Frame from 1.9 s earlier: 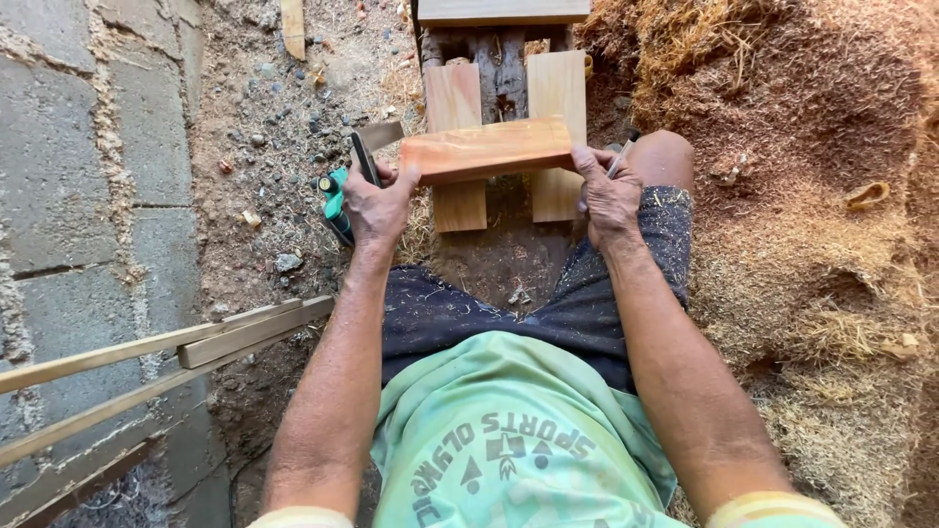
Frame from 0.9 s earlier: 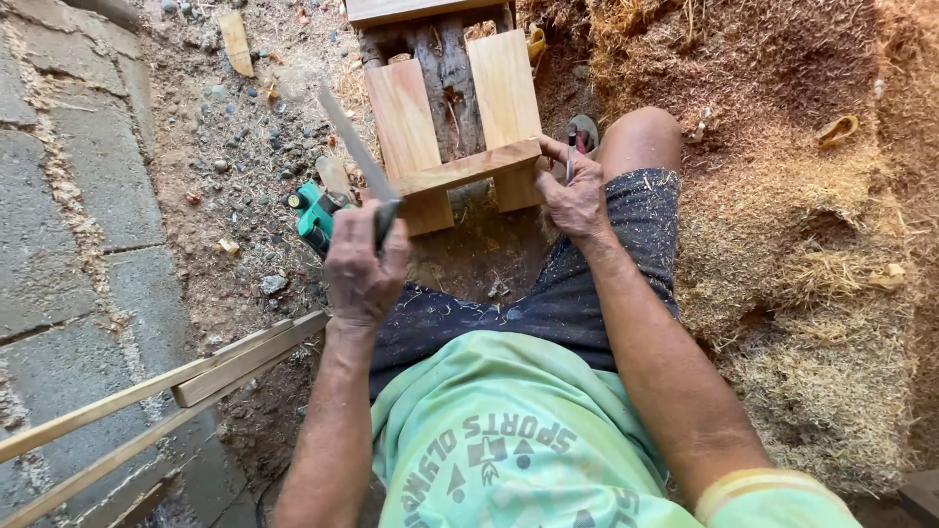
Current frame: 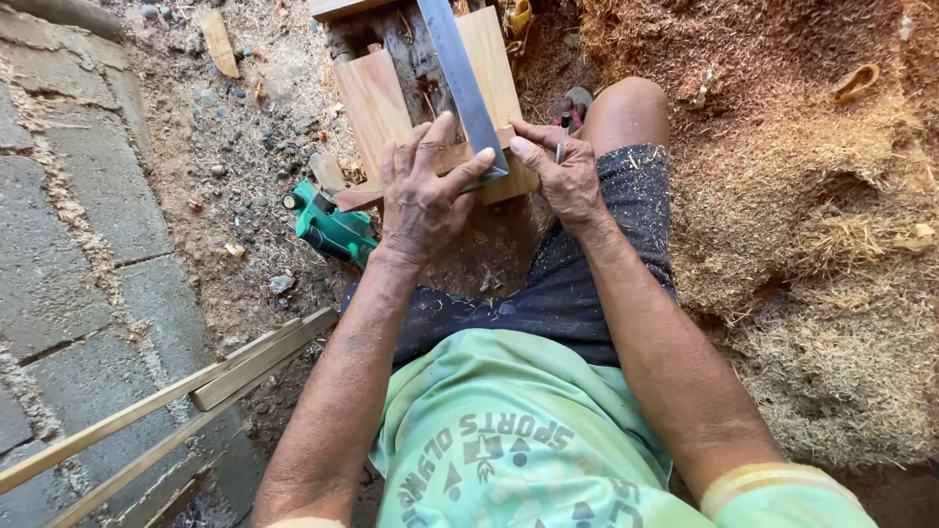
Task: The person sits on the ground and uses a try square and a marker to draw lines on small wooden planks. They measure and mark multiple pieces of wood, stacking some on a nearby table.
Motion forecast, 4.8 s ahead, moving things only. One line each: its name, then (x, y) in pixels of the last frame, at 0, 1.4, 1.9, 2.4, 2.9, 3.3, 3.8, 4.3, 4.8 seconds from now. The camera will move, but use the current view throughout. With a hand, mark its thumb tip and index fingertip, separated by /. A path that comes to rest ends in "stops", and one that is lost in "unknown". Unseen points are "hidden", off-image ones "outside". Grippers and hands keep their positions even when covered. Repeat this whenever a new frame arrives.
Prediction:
metal try square: (462, 88) (465, 94) (435, 70) (430, 62) (430, 66) (425, 55) (428, 55) (422, 60) (419, 62)
white marker pen with black cap: (562, 142) (559, 134) (523, 150) (518, 156) (515, 154) (515, 152) (523, 147) (557, 104) (527, 117)
short wooden plank: (428, 169) (429, 162) (440, 161) (450, 154) (448, 156) (448, 155) (447, 154) (438, 161) (431, 165)
left hand: (470, 198)/(489, 154) (472, 189)/(490, 151) (477, 167)/(480, 128) (481, 172)/(483, 130) (481, 172)/(483, 129) (483, 171)/(484, 127) (480, 176)/(483, 129) (478, 178)/(478, 131) (471, 186)/(477, 134)
right hand: (519, 146)/(514, 123) (516, 140)/(512, 118) (483, 154)/(474, 157) (487, 156)/(468, 162) (486, 152)/(468, 161) (487, 152)/(469, 162) (493, 147)/(475, 153) (538, 94)/(522, 88) (509, 109)/(501, 97)

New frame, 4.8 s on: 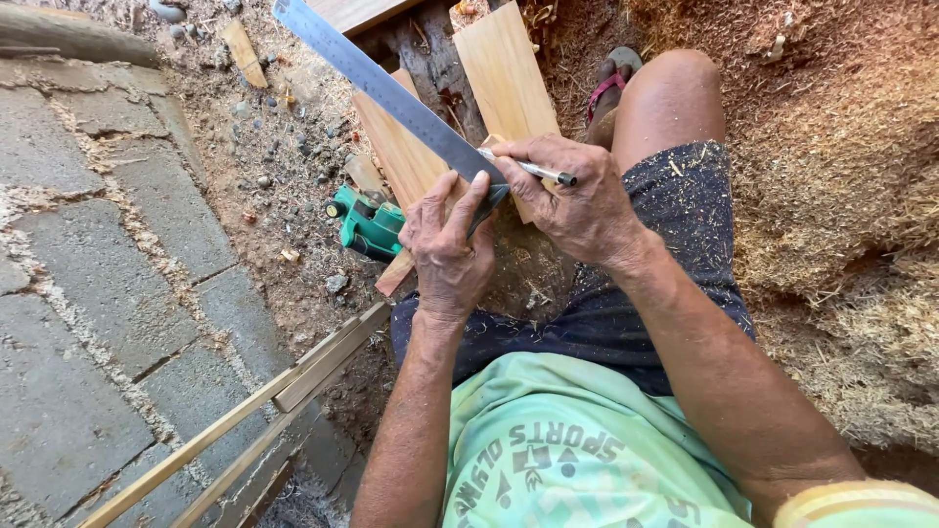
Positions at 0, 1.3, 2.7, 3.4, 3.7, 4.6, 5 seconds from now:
metal try square: (411, 111) (256, 256) (375, 187) (369, 196) (370, 196) (370, 204) (375, 205)
white marker pen with black cap: (531, 169) (441, 252) (450, 260) (449, 257) (448, 255) (335, 269) (336, 271)
short wooden plank: (440, 216) (456, 239) (433, 235) (432, 232) (433, 227) stops
left hand: (486, 226)/(483, 178) (263, 340)/(252, 330) (454, 235)/(447, 226) (438, 257)/(436, 247) (459, 272)/(463, 260) (352, 266)/(351, 259) (355, 267)/(353, 262)
right hand: (509, 165)/(500, 149) (460, 263)/(428, 223) (461, 266)/(413, 256) (464, 265)/(412, 253) (477, 263)/(412, 247) (463, 260)/(407, 255) (461, 254)/(408, 250)

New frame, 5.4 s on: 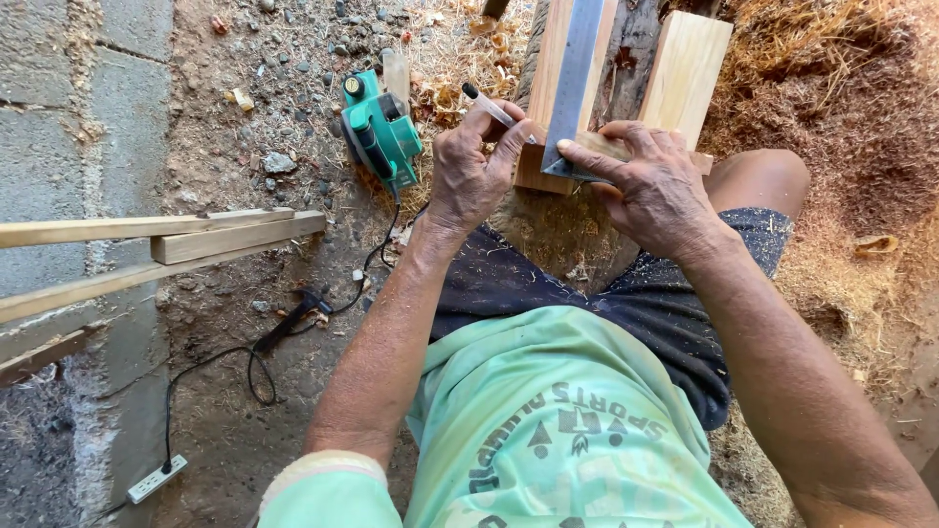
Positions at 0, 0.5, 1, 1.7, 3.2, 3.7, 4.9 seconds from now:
white marker pen with black cap: (496, 111) (498, 112) (501, 118) (514, 123) (518, 126) (503, 155) (488, 156)
left hand: (528, 125)/(522, 118) (531, 126)/(522, 118) (533, 129)/(525, 123) (540, 132)/(530, 125) (540, 134)/(531, 127) (529, 133)/(523, 120) (513, 142)/(517, 135)

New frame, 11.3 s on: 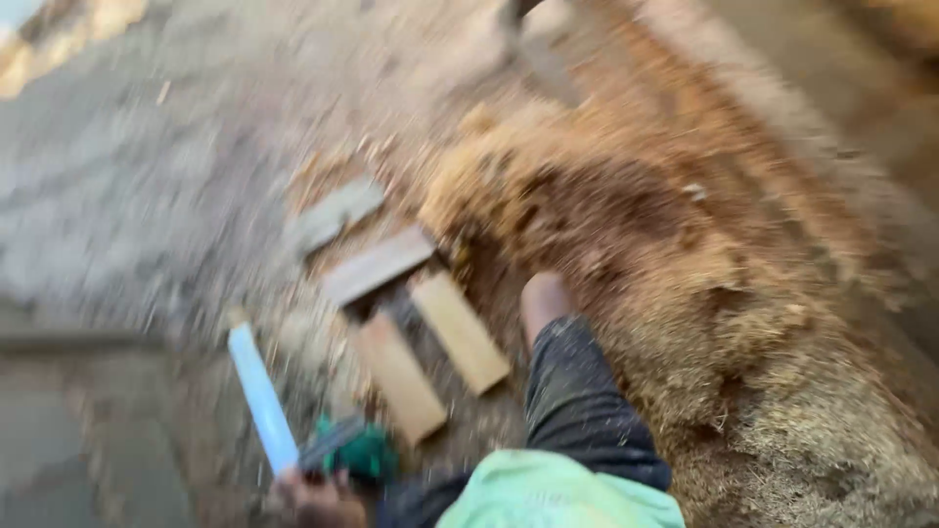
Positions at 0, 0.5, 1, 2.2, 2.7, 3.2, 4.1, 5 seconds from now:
metal try square: hidden (209, 525) outside (232, 526) (317, 414) (322, 414) (288, 411) (241, 488)
short wooden plank: hidden (397, 370) (352, 401) outside outside outside outside (336, 480)
short wooden plank: hidden hidden (368, 373) (321, 440) stops
right hand: (784, 246)/(798, 197) (507, 341)/(486, 301) (466, 349)/(421, 327) (423, 420)/(397, 398) (375, 469)/(360, 431) (383, 477)/(364, 436) (359, 412)/(357, 453) (438, 370)/(439, 370)

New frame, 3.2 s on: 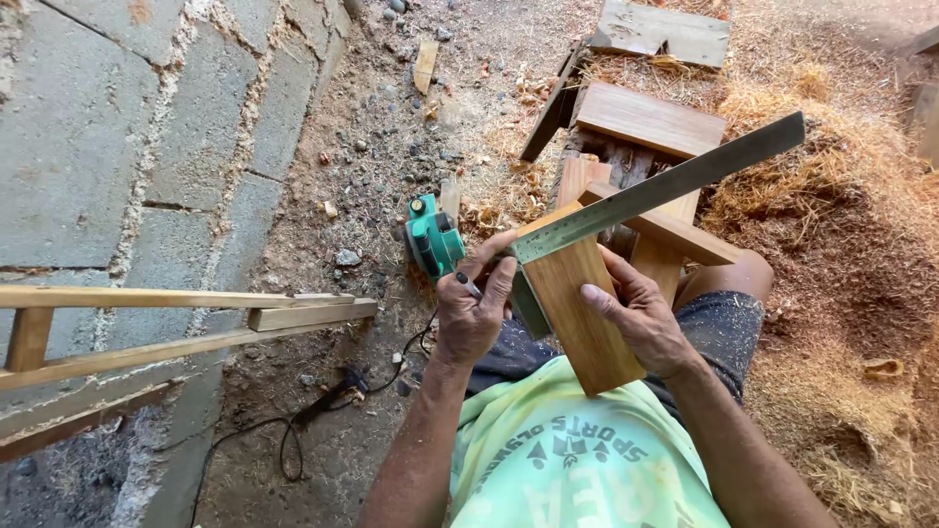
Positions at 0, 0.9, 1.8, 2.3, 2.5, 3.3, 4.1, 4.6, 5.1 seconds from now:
metal try square: (631, 201) (598, 166) (466, 174) (469, 173) (458, 174) (437, 190) (591, 154) (654, 179) (643, 178)
white marker pen with black cap: (469, 286) (447, 264) (418, 303) (399, 315) (391, 311) (376, 326) (427, 292) (480, 267) (478, 263)
short wooden plank: (581, 302) (591, 277) (640, 267) (660, 247) (631, 243) (599, 255) stops
short wooden plank: (663, 226) (663, 226) (663, 226) (663, 226) (663, 226) (655, 224) (635, 247) (606, 279) (611, 281)
left hand: (511, 264)/(513, 236) (488, 242)/(492, 221) (455, 279)/(442, 262) (434, 288)/(423, 265) (428, 286)/(418, 264) (411, 298)/(401, 276) (473, 267)/(466, 237) (532, 249)/(526, 216) (522, 246)/(520, 217)
right hand: (587, 292)/(582, 246) (617, 228)/(558, 251) (665, 267)/(644, 264) (639, 272)/(647, 252) (624, 284)/(631, 238) (621, 252)/(634, 223) (639, 256)/(625, 223) (596, 281)/(597, 246) (598, 286)/(602, 249)

